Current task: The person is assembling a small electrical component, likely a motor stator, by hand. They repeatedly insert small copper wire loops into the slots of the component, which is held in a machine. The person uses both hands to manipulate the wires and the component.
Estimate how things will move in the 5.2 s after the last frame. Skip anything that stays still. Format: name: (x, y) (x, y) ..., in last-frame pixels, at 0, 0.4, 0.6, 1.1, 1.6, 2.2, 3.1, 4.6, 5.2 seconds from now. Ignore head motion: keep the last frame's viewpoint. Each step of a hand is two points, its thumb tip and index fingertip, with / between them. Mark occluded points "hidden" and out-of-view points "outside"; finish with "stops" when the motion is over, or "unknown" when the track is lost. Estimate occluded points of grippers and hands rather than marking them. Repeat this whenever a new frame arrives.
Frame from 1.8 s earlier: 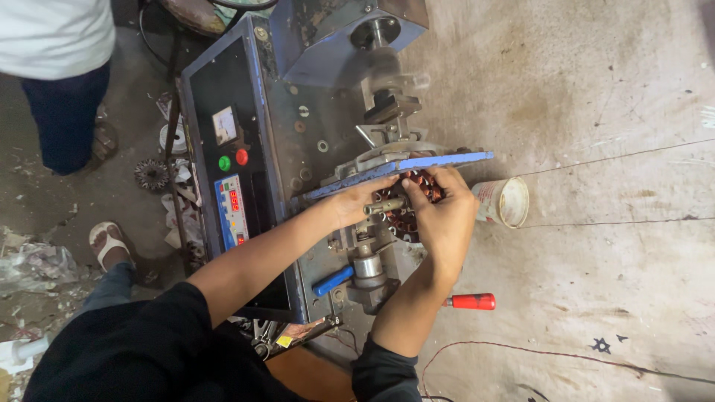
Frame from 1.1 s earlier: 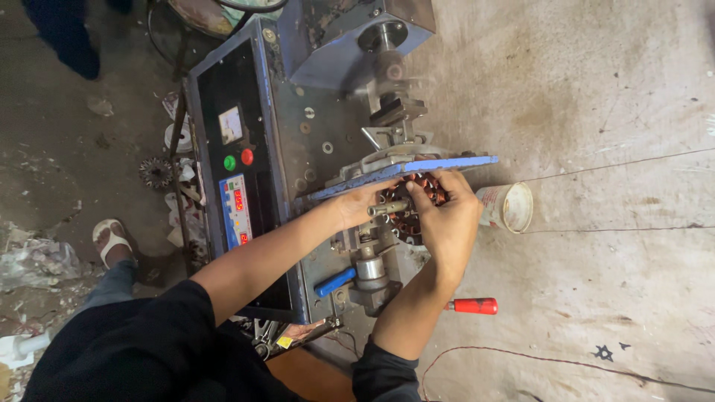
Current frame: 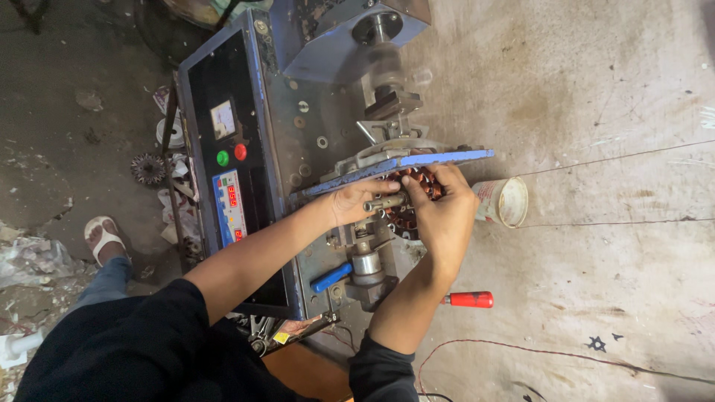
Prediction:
left hand: (394, 186)/(403, 175) (396, 175)/(404, 168) (394, 181)/(403, 172) (392, 175)/(402, 166) (394, 170)/(404, 166) (394, 180)/(404, 174) (395, 173)/(403, 165) (397, 175)/(406, 167) (389, 171)/(403, 167)

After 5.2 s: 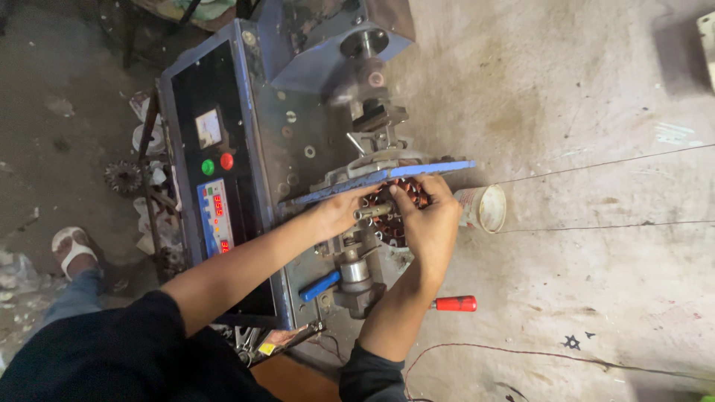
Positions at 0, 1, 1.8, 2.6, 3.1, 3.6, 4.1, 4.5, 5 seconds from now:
copper-wound motor stator with shaft: (399, 211) (389, 204) (382, 208) (383, 210) (385, 215) (388, 221) (389, 229) (381, 233) (395, 231)
left hand: (375, 181)/(388, 177) (437, 38)/(433, 19) (343, 28)/(339, 60) (364, 221)/(362, 176) (376, 230)/(370, 189) (367, 230)/(377, 195) (365, 234)/(373, 203) (368, 236)/(375, 212) (397, 249)/(416, 201)
right hand: (395, 189)/(407, 169) (389, 188)/(402, 168) (384, 188)/(399, 171) (387, 191)/(399, 175) (386, 204)/(406, 183) (380, 222)/(416, 202) (378, 225)/(402, 210) (384, 217)/(396, 209) (410, 241)/(419, 232)

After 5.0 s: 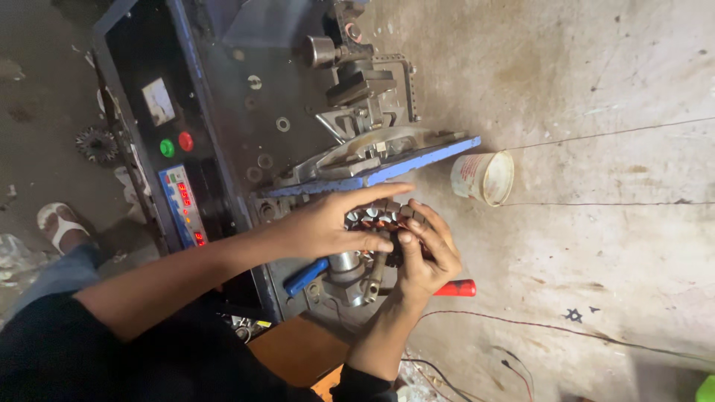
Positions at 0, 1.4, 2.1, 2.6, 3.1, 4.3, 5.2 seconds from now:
copper-wound motor stator with shaft: (382, 223) (385, 195) (394, 194) (391, 193) (386, 194) (389, 190) (382, 189)
left hand: (383, 251)/(405, 189) (366, 157)/(378, 153) (367, 154)/(373, 151) (296, 231)/(311, 221) (162, 211)/(163, 174) (370, 148)/(382, 144) (364, 144)/(373, 141)
right hand: (400, 229)/(411, 219) (397, 169)/(406, 155) (400, 159)/(410, 155) (400, 159)/(414, 151) (397, 158)/(411, 156) (393, 162)/(405, 149) (386, 164)/(399, 151)

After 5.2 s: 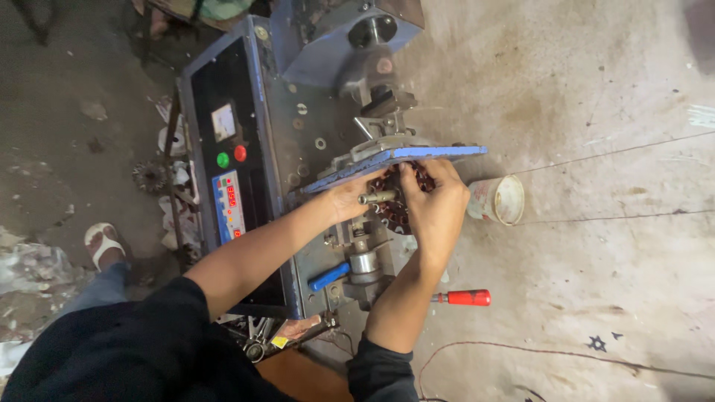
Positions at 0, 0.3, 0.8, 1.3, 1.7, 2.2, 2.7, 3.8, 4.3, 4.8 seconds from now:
copper-wound motor stator with shaft: (402, 198) (398, 196) (397, 202) (399, 200) (403, 204) (402, 213) (402, 200) (386, 204) (391, 203) (388, 211)
left hand: (388, 164)/(396, 164) (388, 165)/(395, 163) (383, 171)/(394, 169) (359, 181)/(398, 164) (388, 168)/(405, 174) (387, 214)/(397, 211) (388, 166)/(407, 167) (366, 173)/(381, 174) (365, 174)/(380, 175) (356, 184)/(378, 184)
right hand: (406, 166)/(418, 156) (407, 167)/(415, 155) (407, 167)/(415, 153) (407, 166)/(413, 146) (407, 166)/(411, 143) (404, 178)/(410, 150) (407, 172)/(414, 148) (400, 168)/(405, 147) (403, 163)/(408, 140) (400, 170)/(406, 151)

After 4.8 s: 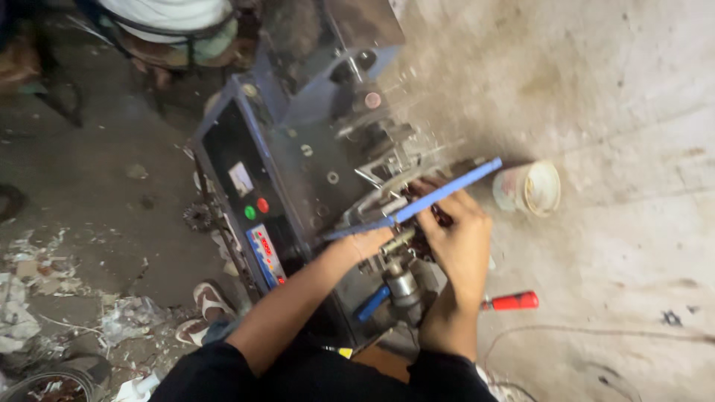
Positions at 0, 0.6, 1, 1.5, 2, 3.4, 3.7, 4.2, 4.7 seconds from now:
left hand: (381, 203)/(403, 196) (398, 212)/(414, 198) (379, 213)/(407, 188) (396, 218)/(399, 212) (390, 224)/(391, 212) (391, 208)/(398, 193) (392, 208)/(400, 195) (386, 211)/(395, 201) (376, 208)/(393, 199)

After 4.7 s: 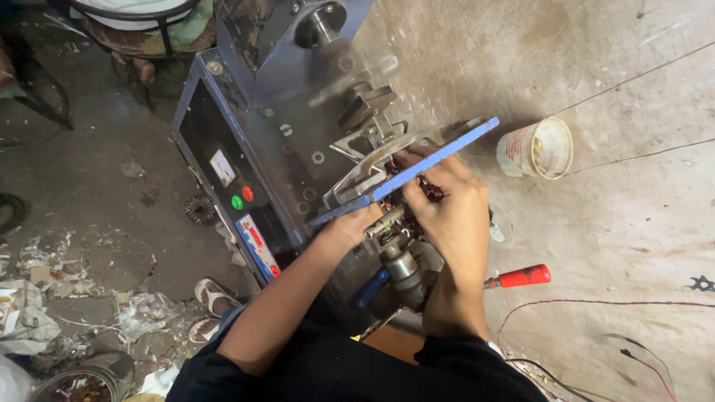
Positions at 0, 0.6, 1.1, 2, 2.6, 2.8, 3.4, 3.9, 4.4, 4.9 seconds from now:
left hand: (367, 185)/(387, 173) (361, 200)/(390, 168) (370, 182)/(389, 171) (359, 200)/(385, 171) (367, 195)/(392, 168) (368, 194)/(391, 168) (373, 207)/(391, 201) (251, 193)/(267, 188) (313, 86)/(330, 88) (311, 127)/(297, 76)

